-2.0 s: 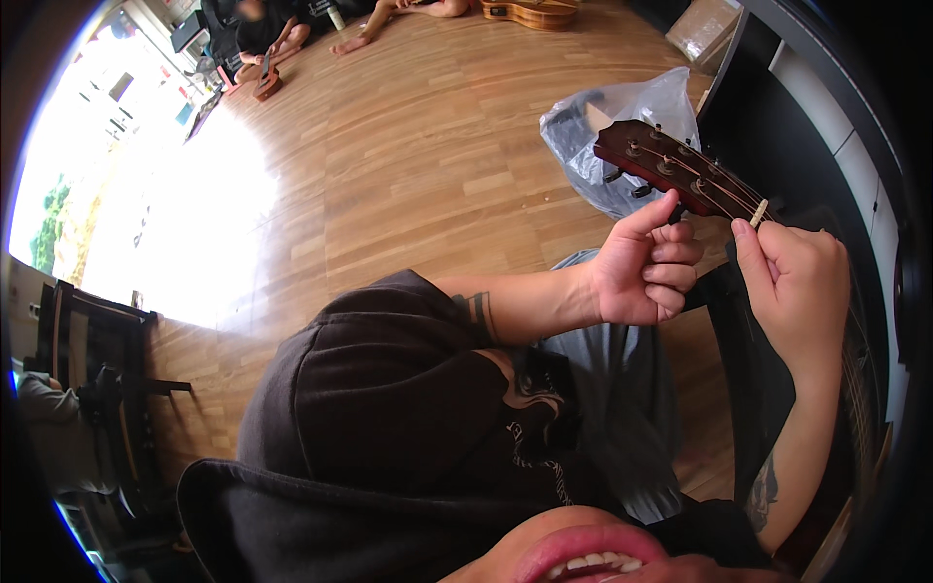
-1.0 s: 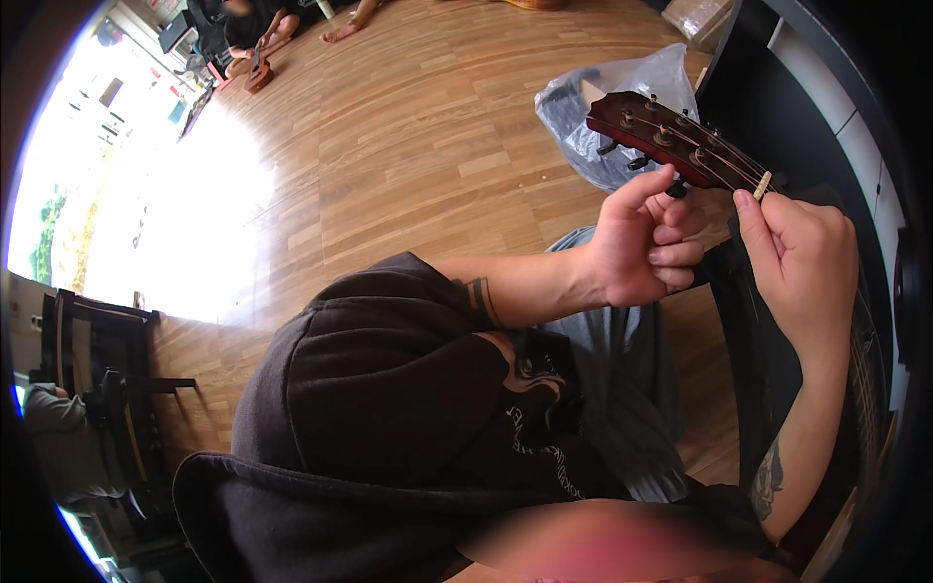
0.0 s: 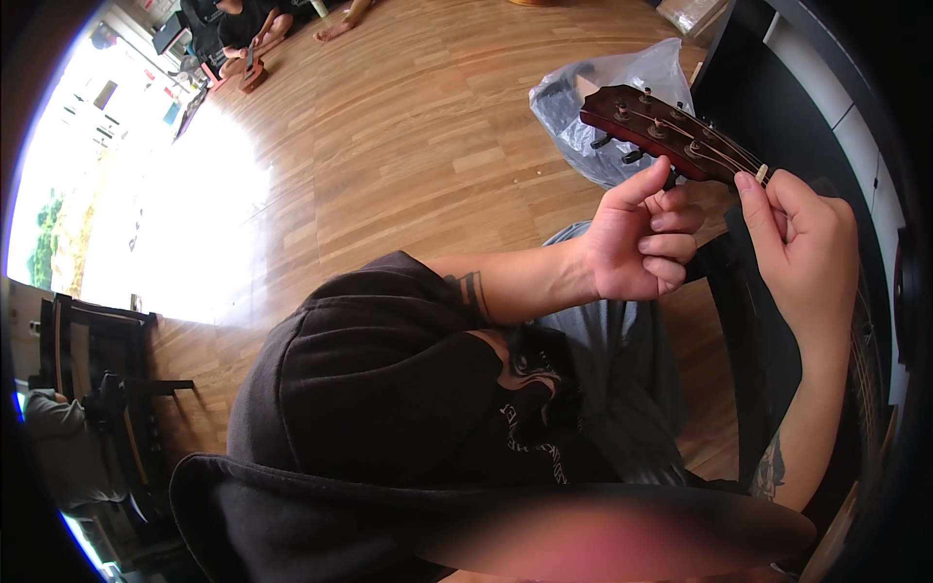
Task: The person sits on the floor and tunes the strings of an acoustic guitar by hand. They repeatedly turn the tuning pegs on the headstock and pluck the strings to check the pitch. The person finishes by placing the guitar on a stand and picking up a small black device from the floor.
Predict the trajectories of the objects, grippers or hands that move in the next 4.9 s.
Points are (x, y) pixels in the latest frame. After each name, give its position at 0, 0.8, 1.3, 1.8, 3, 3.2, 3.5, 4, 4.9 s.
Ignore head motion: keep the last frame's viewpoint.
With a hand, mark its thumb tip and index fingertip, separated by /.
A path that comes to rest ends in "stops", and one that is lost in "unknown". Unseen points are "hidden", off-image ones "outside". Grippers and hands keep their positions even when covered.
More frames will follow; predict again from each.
left hand: (661, 158)/(658, 197) (679, 151)/(647, 204) (660, 154)/(653, 191) (645, 147)/(664, 185) (637, 147)/(672, 168) (669, 159)/(640, 198) (646, 155)/(674, 182) (660, 155)/(640, 200) (656, 152)/(646, 197)
right hand: (746, 177)/(779, 223) (747, 183)/(781, 226) (738, 181)/(773, 224) (739, 183)/(773, 225) (746, 188)/(768, 240) (737, 189)/(768, 231) stops

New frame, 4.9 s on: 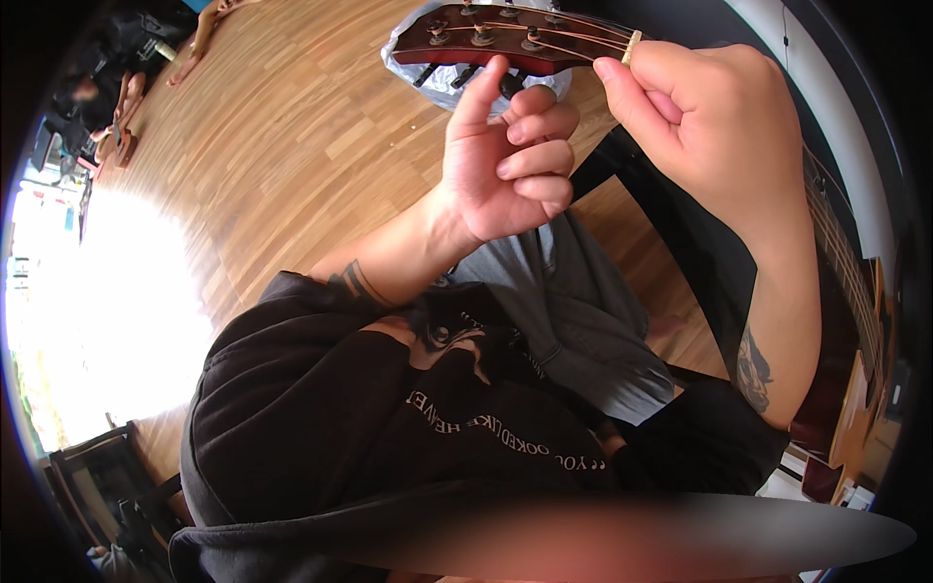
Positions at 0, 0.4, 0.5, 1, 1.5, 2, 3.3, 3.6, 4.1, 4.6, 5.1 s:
left hand: (498, 63)/(501, 116) (492, 61)/(511, 115) (488, 61)/(505, 110) (473, 67)/(522, 87) (515, 73)/(505, 119) (521, 63)/(509, 114) (493, 61)/(521, 100) (483, 56)/(502, 89) (478, 64)/(526, 94) (497, 49)/(489, 119) (484, 53)/(494, 99)

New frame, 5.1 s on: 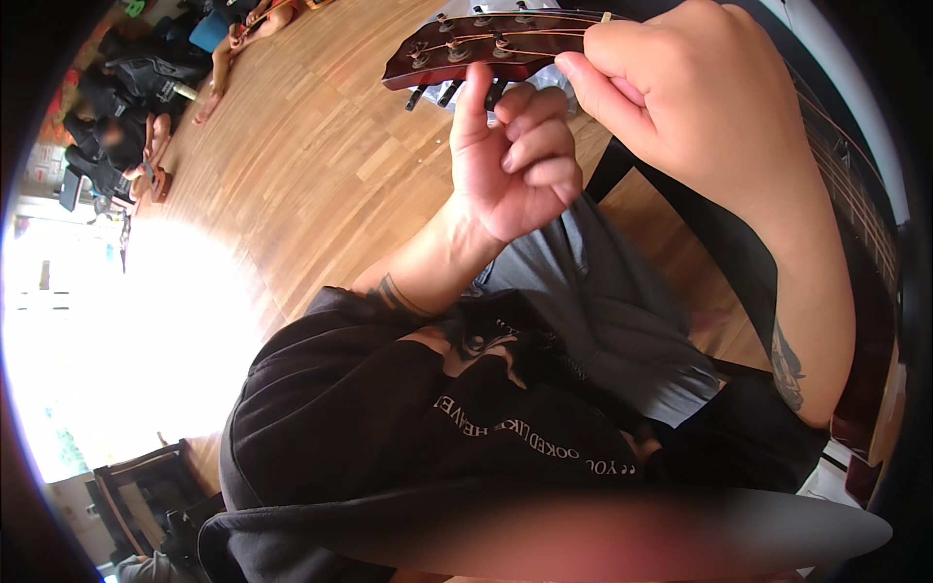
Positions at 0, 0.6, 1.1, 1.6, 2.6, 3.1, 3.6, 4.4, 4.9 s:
left hand: (473, 68)/(491, 113) (464, 78)/(495, 107) (458, 90)/(498, 84) (480, 73)/(490, 112) (497, 66)/(477, 120) (481, 86)/(474, 128) (490, 85)/(532, 122) (455, 105)/(517, 95) (462, 90)/(489, 128)

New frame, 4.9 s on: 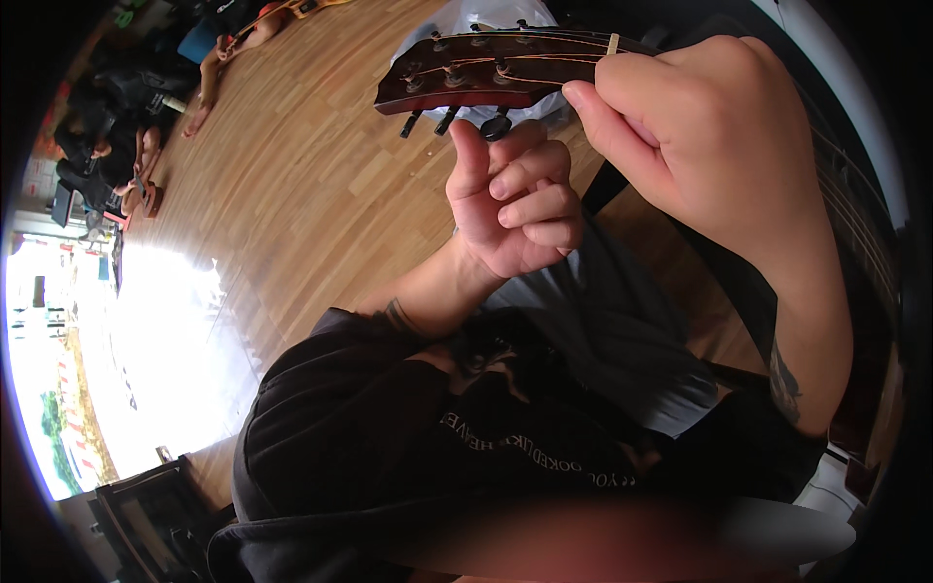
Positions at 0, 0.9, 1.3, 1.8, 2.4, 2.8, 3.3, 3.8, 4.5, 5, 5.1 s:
left hand: (456, 115)/(485, 158) (459, 107)/(507, 137) (479, 117)/(495, 160) (482, 96)/(499, 145) (497, 102)/(486, 153) (486, 101)/(490, 163) (474, 94)/(489, 170) (467, 97)/(493, 167) (468, 94)/(481, 142) (514, 85)/(502, 151) (489, 82)/(498, 151)
right hand: (582, 85)/(655, 124) (597, 83)/(677, 122) (587, 87)/(658, 117) (590, 86)/(664, 120) (591, 90)/(663, 125) (579, 94)/(653, 124) (583, 88)/(655, 119) (581, 88)/(650, 116) stops

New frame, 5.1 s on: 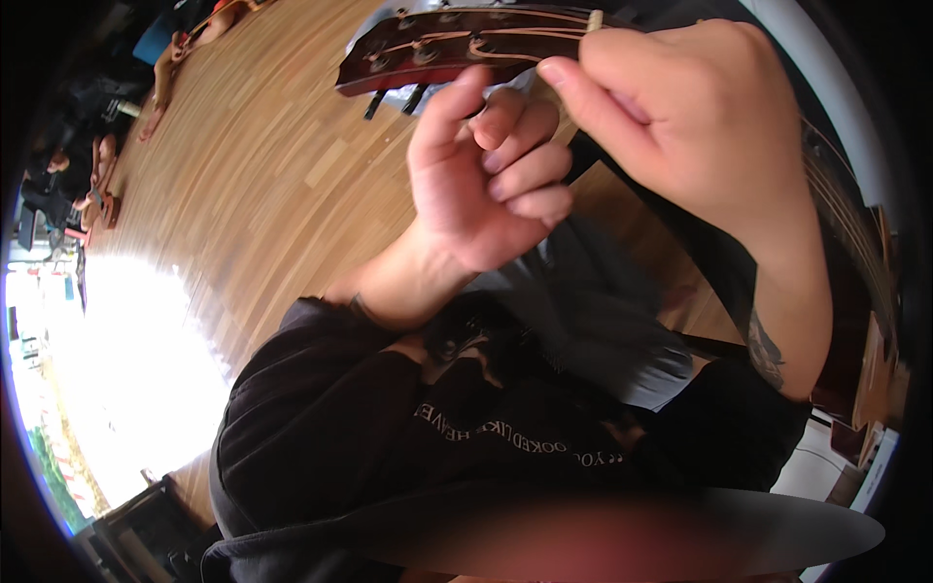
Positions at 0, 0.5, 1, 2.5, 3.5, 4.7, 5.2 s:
left hand: (451, 69)/(462, 143) (430, 67)/(426, 146) (408, 85)/(437, 119) (435, 86)/(437, 86) (438, 62)/(440, 140) (409, 77)/(439, 128) (425, 69)/(430, 134)
right hand: (571, 70)/(630, 98) (572, 97)/(586, 85) (547, 68)/(615, 90) (549, 57)/(625, 91) (572, 81)/(634, 110) (593, 91)/(635, 106) (594, 92)/(636, 97)

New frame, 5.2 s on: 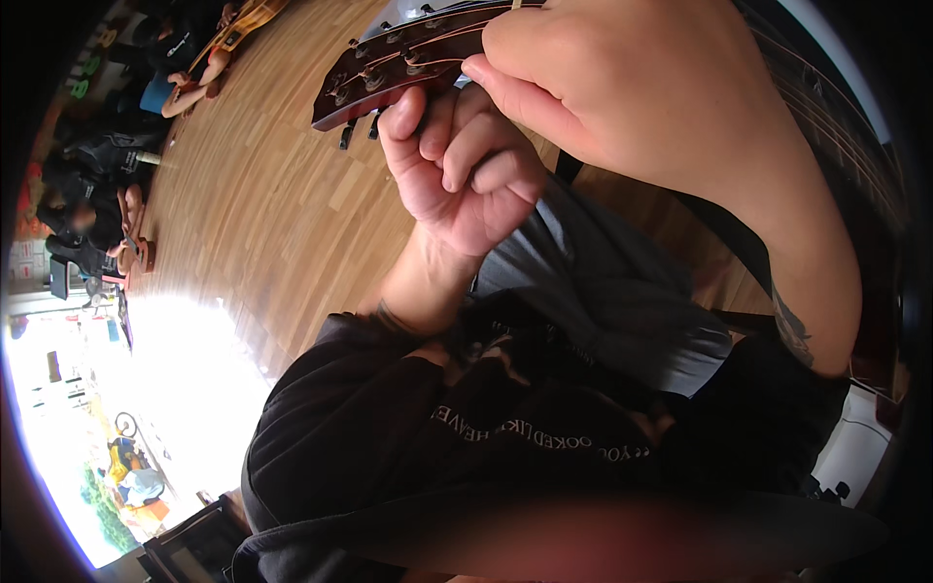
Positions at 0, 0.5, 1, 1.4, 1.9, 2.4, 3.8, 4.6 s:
left hand: (392, 92)/(410, 152) (390, 105)/(401, 119) (380, 101)/(417, 147) (400, 117)/(400, 156) (401, 112)/(430, 144) (380, 94)/(407, 162) (385, 96)/(409, 158) (361, 121)/(447, 96)
right hand: (547, 79)/(593, 73) (547, 72)/(591, 83) (553, 66)/(591, 72) (536, 71)/(579, 78) (541, 77)/(579, 83) (546, 73)/(584, 68) (550, 79)/(587, 74) (555, 68)/(583, 54)

